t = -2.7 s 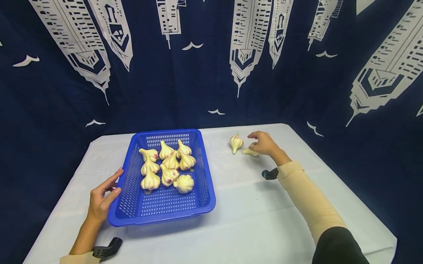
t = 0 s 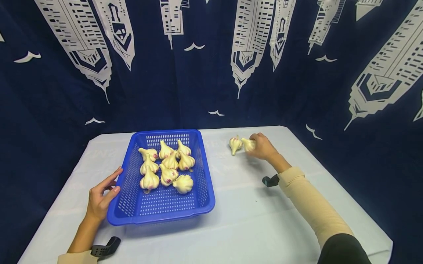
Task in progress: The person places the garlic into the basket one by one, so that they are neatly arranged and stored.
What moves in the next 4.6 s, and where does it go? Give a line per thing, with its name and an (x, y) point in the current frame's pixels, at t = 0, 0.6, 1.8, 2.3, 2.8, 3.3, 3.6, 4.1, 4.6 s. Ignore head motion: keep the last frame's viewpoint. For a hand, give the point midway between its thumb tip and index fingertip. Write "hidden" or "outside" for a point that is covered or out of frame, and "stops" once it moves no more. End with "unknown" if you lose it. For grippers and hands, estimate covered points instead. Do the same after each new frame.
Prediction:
white garlic bulb: (250, 145) (245, 145) (235, 145) (230, 144) (224, 144) (219, 144) (215, 145) (208, 147) (199, 150)
right hand: (253, 146) (247, 146) (237, 146) (233, 146) (227, 146) (222, 147) (217, 147) (211, 149) (201, 152)

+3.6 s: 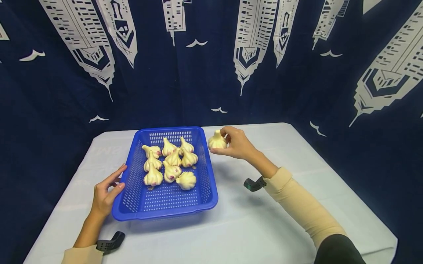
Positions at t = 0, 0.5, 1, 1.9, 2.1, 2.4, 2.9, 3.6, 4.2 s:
white garlic bulb: (217, 142) (211, 144) (201, 147) (178, 159) (173, 162) (165, 169) (154, 177) (152, 192) (152, 192)
right hand: (220, 144) (213, 146) (204, 149) (183, 162) (178, 165) (169, 172) (160, 178) (159, 194) (159, 193)

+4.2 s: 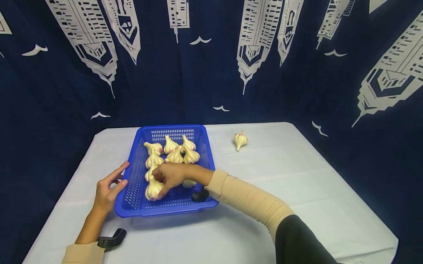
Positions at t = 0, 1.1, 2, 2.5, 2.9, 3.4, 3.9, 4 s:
white garlic bulb: (155, 190) (152, 200) stops
right hand: (161, 191) (158, 175) (197, 149) (214, 142) (230, 137) (241, 136) (244, 137) (245, 138)

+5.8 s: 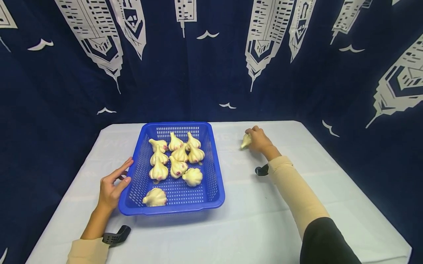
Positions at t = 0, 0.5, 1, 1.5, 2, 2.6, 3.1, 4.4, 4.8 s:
white garlic bulb: (247, 139) (244, 138) (242, 138) (240, 137) (236, 137) (229, 138) (218, 142) (191, 157) (181, 166)
right hand: (252, 139) (246, 137) (243, 137) (239, 135) (234, 134) (227, 134) (216, 138) (191, 153) (183, 163)

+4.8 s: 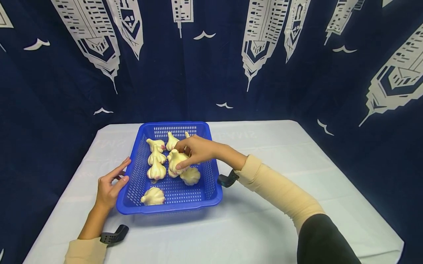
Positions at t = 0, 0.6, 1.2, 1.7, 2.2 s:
white garlic bulb: (179, 162) (171, 181) (174, 192) (172, 190) hidden
right hand: (181, 162) (172, 181) (175, 192) (174, 191) unknown

